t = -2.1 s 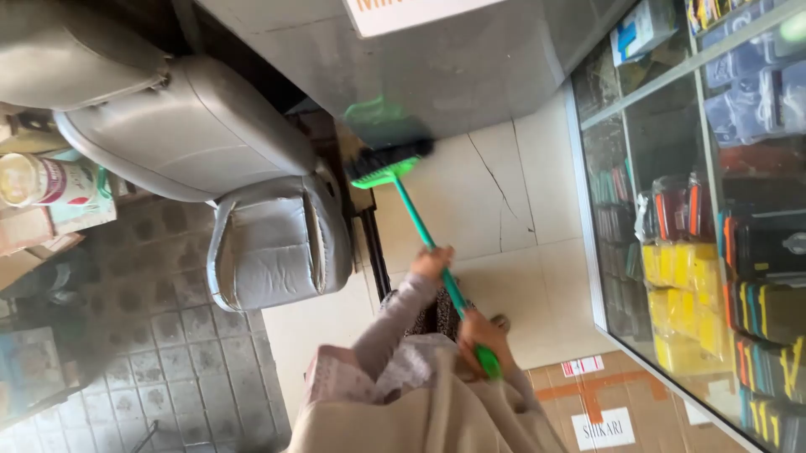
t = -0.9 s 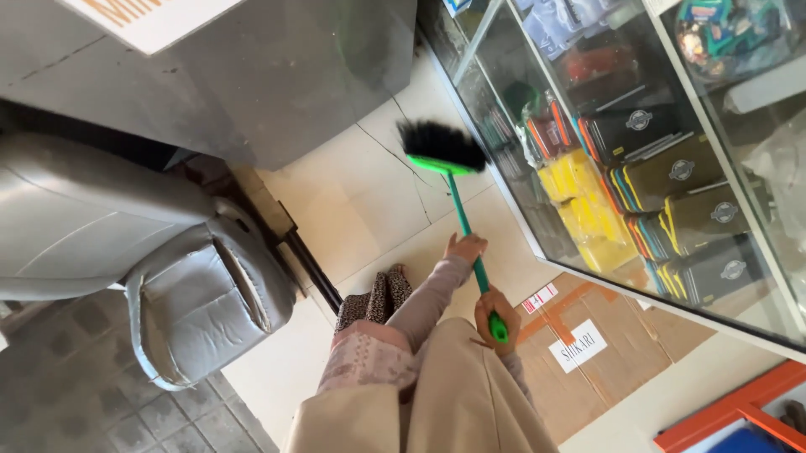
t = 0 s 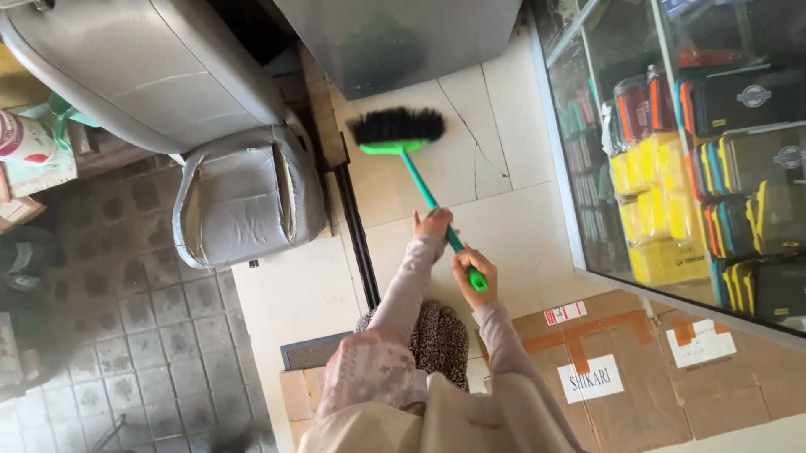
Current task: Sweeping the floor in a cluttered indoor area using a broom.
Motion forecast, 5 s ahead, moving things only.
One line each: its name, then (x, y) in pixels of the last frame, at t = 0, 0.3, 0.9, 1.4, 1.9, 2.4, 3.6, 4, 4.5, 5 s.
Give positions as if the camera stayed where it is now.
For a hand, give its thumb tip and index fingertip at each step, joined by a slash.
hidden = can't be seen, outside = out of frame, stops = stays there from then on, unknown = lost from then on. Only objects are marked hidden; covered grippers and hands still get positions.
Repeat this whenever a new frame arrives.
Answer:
green broom with black bristles: (422, 186) (446, 256) (493, 224) (539, 289) (486, 296) (433, 319) (356, 435) outside outside outside
left hand: (458, 229)/(455, 215) (493, 282)/(489, 278) (516, 258)/(521, 255) (595, 330)/(588, 314) (522, 321)/(527, 313) (460, 347)/(455, 343) outside outside outside outside
right hand: (452, 258)/(459, 266) (506, 333)/(515, 339) (520, 281)/(527, 298) (631, 431)/(637, 446) (562, 370)/(576, 379) (396, 403)/(398, 417) outside outside outside outside

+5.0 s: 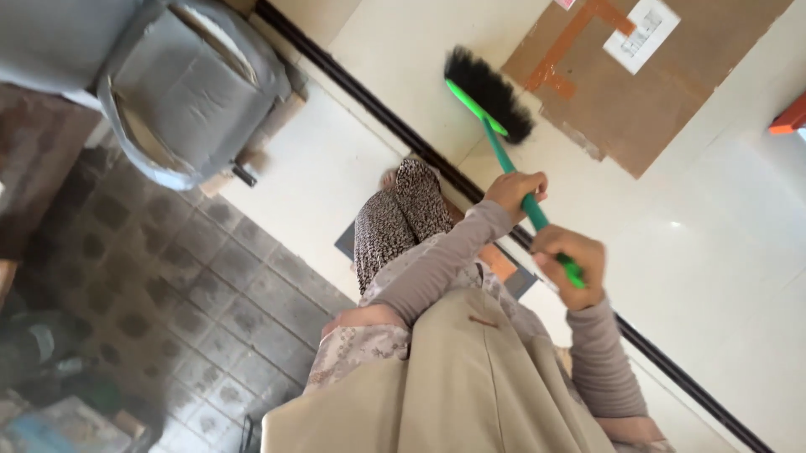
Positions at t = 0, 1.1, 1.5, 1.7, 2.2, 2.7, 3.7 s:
green broom with black bristles: (504, 160) (434, 163) (396, 135) (382, 166) (532, 195) (501, 227) (427, 226)
left hand: (546, 193)/(541, 191) (513, 163)/(503, 160) (455, 129)/(444, 129) (458, 144)/(447, 143) (577, 223)/(572, 213) (534, 259)/(552, 248) (489, 243)/(498, 223)
right hand: (531, 255)/(538, 265) (574, 272)/(590, 276) (449, 201)/(465, 195) (497, 195)/(510, 195) (556, 316)/(572, 334) (658, 332)/(658, 346) (598, 332)/(601, 337)

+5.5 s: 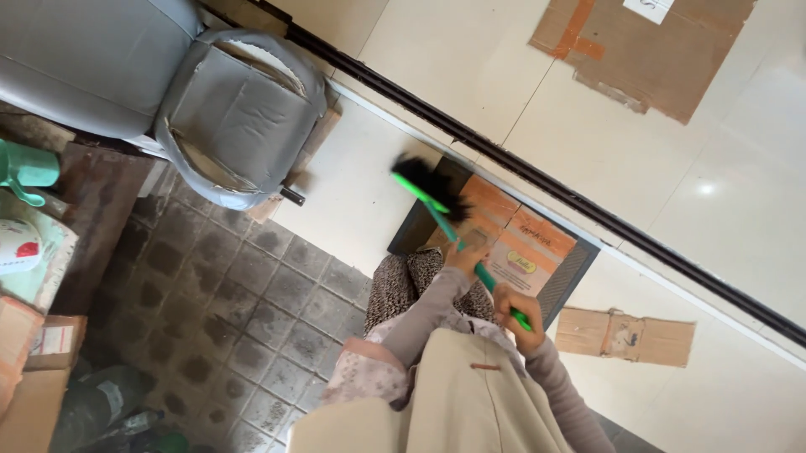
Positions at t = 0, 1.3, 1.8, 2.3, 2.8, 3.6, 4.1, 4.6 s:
green broom with black bristles: (448, 230) (416, 248) (394, 231) (346, 204) (308, 200) (320, 196) (362, 89) (356, 67)
left hand: (495, 260)/(496, 249) (472, 249)/(470, 232) (443, 236)/(435, 236) (410, 215)/(401, 209) (373, 189)/(365, 189) (393, 191)/(387, 186) (423, 118)/(413, 99) (401, 79)/(390, 73)
right hand: (499, 314)/(506, 320) (513, 285)/(517, 283) (429, 292)/(431, 292) (379, 279)/(384, 276) (335, 223)/(340, 224) (381, 203)/(384, 205) (403, 117)/(412, 125) (411, 104)/(418, 115)

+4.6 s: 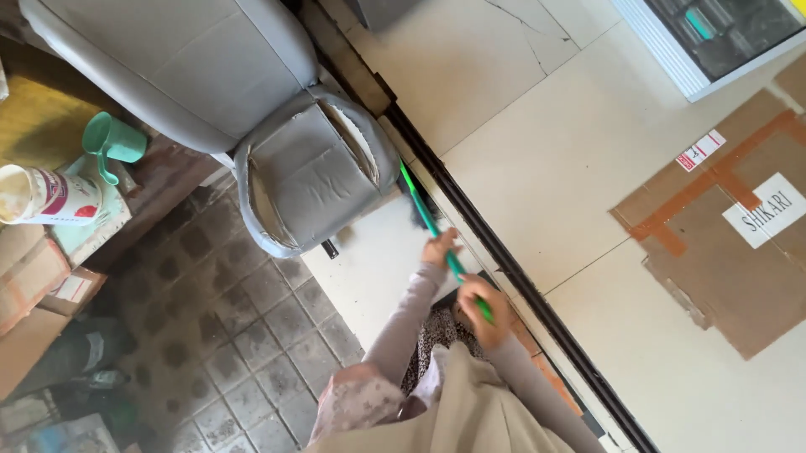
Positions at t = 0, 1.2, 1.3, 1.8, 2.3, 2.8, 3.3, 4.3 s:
green broom with black bristles: (431, 225) (383, 299) (369, 315) (346, 322) (344, 358) (314, 392) (342, 424) outside
left hand: (469, 249)/(461, 239) (435, 332)/(435, 317) (424, 340)/(429, 331) (393, 340)/(387, 338) (410, 377)/(407, 371) (369, 391)/(362, 389) (393, 422)/(390, 421) outside
right hand: (467, 290)/(471, 302) (438, 365)/(446, 373) (445, 388)/(452, 394) (336, 405)/(337, 414) outside outside outside outside

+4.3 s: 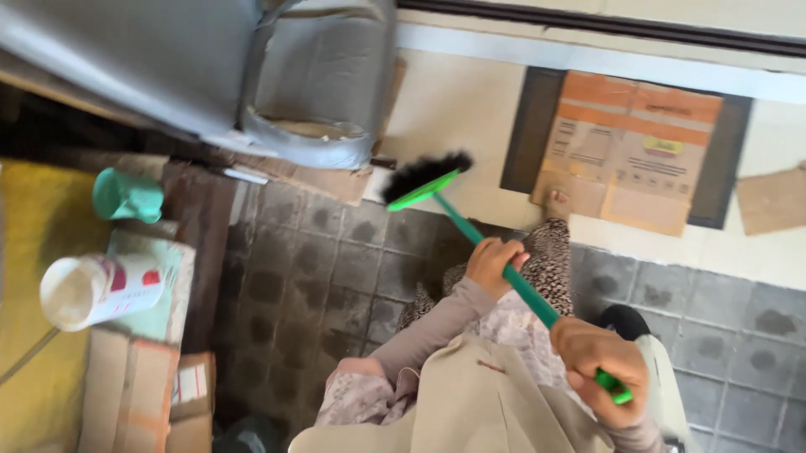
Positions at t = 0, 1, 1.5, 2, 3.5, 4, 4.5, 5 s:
green broom with black bristles: (467, 229) (550, 225) (506, 268) (661, 236) (596, 290) (567, 252) (461, 328) (406, 353)
left hand: (522, 252)/(517, 260) (571, 271)/(564, 261) (554, 285)/(555, 267) (671, 256)/(666, 255) (630, 323)/(640, 307) (592, 254)/(591, 249) (518, 289)/(515, 289) (464, 338)/(455, 335)
right hand: (567, 366)/(583, 376) (537, 347)/(548, 363) (703, 338)/(691, 363) (725, 347)/(720, 362) outside (686, 361)/(681, 366) (637, 389)/(640, 398) (456, 405)/(464, 420)

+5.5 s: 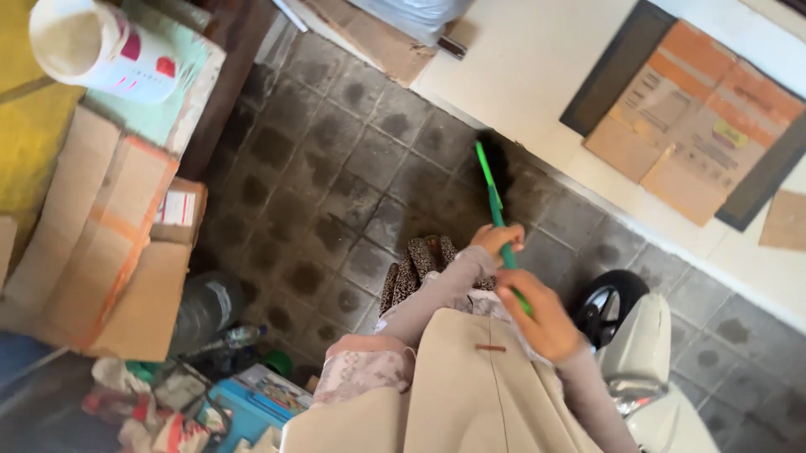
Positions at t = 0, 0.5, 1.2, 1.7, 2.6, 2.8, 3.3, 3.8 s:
green broom with black bristles: (499, 221) (446, 231) (464, 234) (453, 198) (443, 139) (451, 115) (450, 46) (411, 5)
left hand: (526, 246)/(517, 242) (485, 265)/(494, 248) (504, 263)/(503, 259) (505, 221)/(496, 213) (482, 157)/(477, 158) (503, 128)/(502, 123) (509, 58)/(498, 53) (485, 7)/outside
right hand: (506, 288)/(499, 290) (578, 284)/(576, 305) (532, 302)/(527, 313) (522, 284)/(510, 294) (489, 226)/(492, 243) (547, 152)/(544, 164) (558, 105)/(559, 116) (533, 39)/(534, 46)

